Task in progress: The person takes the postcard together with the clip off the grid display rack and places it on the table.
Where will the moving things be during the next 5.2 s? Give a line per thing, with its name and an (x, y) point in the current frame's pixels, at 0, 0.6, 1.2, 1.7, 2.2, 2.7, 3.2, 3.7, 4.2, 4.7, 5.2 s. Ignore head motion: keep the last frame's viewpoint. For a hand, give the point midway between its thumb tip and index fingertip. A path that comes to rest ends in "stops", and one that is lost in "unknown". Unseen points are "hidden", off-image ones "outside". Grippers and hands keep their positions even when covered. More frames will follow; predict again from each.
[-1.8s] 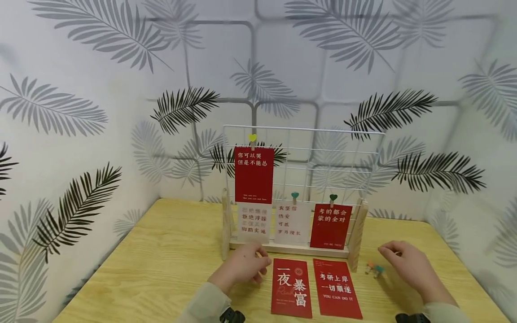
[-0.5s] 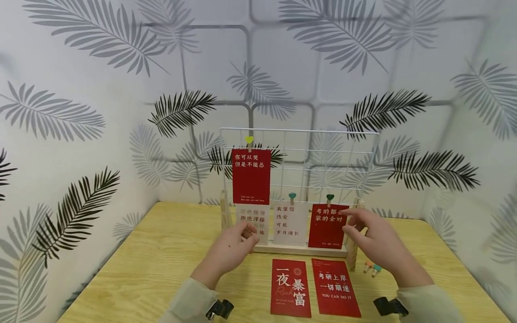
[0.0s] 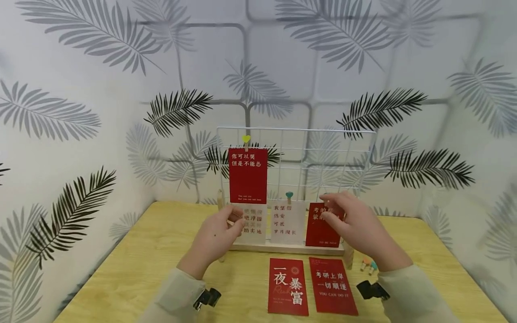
left hand: (248, 213) (236, 201) (236, 191) (235, 182) (233, 178) stops
right hand: (317, 202) (304, 190) (288, 176) (268, 156) (258, 141) (251, 139) (249, 141) (249, 139) (249, 140) (250, 143) (254, 142)

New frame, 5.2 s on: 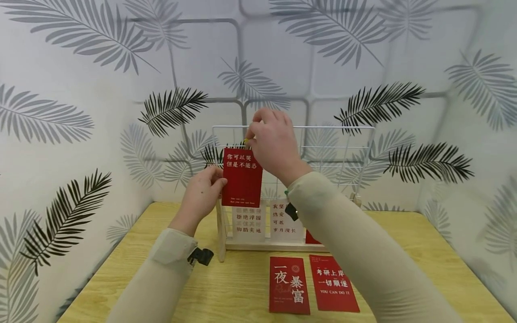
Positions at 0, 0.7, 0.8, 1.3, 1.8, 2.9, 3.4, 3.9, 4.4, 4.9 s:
red postcard reading 你可以哭 但是不能怂: (242, 178) (242, 183) (242, 185) (242, 191) (241, 204) (244, 230) (243, 238) (243, 249) (243, 256) (242, 263)
yellow heart clip: (247, 143) (259, 149) (261, 149) (269, 159) (284, 177) (317, 205) (337, 223) (358, 234) (368, 244) (375, 252)
left hand: (230, 177) (230, 182) (230, 184) (229, 190) (229, 201) (233, 224) (231, 231) (231, 241) (233, 246) (233, 252)
right hand: (251, 141) (261, 146) (263, 147) (271, 156) (284, 173) (314, 199) (333, 216) (349, 226) (360, 235) (368, 243)

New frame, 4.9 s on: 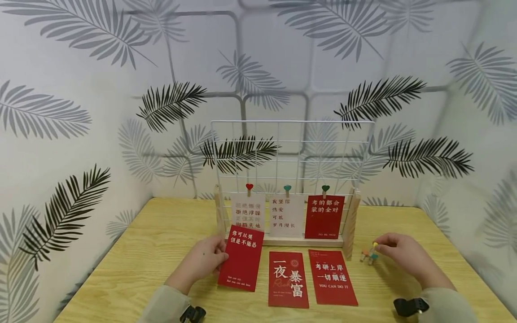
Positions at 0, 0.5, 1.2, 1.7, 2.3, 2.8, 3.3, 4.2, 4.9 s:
red postcard reading 你可以哭 但是不能怂: (242, 258) (239, 261) (244, 263) (243, 265) (241, 270) stops
yellow heart clip: (374, 247) (378, 252) (381, 259) stops
left hand: (232, 247) (231, 252) (231, 259) (232, 259) (232, 258) (235, 250) (240, 241) (254, 229) (273, 229)
right hand: (367, 239) (370, 242) (372, 250) (372, 248) (370, 240) (366, 234) (354, 225) (342, 208) (334, 196)

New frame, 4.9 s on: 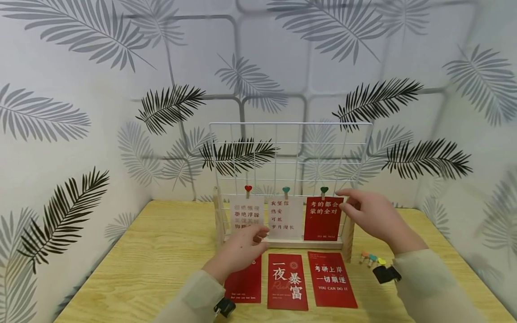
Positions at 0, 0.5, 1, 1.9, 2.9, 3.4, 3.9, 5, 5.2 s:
red postcard reading 考的都会 蒙的全对: (323, 219) (323, 219) (323, 219) (325, 224) (324, 224) (323, 224) (317, 226) (290, 221) (280, 218)
dark green heart clip: (324, 191) (324, 191) (324, 191) (324, 191) (323, 193) (322, 194) (325, 191) (336, 195) (342, 196)
left hand: (272, 231) (286, 228) (299, 225) (307, 220) (305, 218) (305, 218) (299, 220) (275, 215) (265, 213)
right hand: (333, 198) (325, 191) (321, 189) (320, 188) (320, 188) (319, 189) (322, 188) (334, 191) (338, 193)

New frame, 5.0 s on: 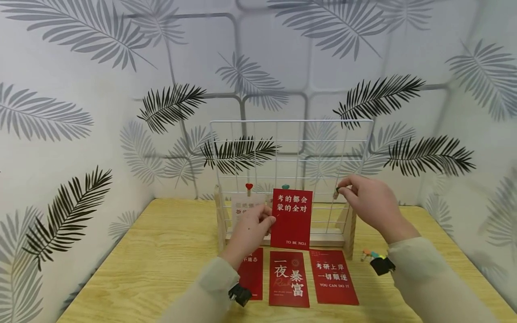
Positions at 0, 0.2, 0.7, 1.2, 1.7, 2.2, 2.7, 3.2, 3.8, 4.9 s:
red postcard reading 考的都会 蒙的全对: (291, 219) (281, 215) (249, 207) (217, 205) (195, 209) (191, 219) (196, 228) (199, 236) (200, 240) (204, 249)
dark green heart clip: (337, 193) (343, 194) (352, 197) (365, 207) (378, 223) (386, 245) (393, 260) (393, 265) (390, 267) (390, 271)
left hand: (275, 213) (266, 211) (237, 204) (209, 204) (189, 207) (187, 216) (192, 224) (196, 230) (198, 234) (201, 222)
right hand: (335, 189) (339, 191) (348, 194) (362, 201) (373, 215) (379, 234) (385, 248) (385, 254) (382, 254) (372, 239)

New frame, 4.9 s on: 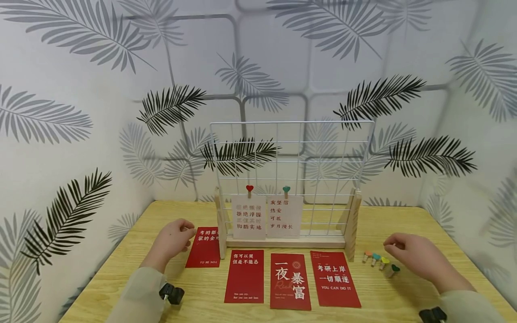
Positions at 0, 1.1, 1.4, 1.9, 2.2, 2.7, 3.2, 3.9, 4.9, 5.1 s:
left hand: (201, 224) (215, 220) (220, 218) (229, 219) (233, 220) (239, 221) (246, 221) (259, 217) (269, 214) (271, 214)
right hand: (374, 240) (354, 234) (349, 232) (341, 225) (334, 223) (328, 218) (323, 216) (307, 208) (286, 190) (285, 190)

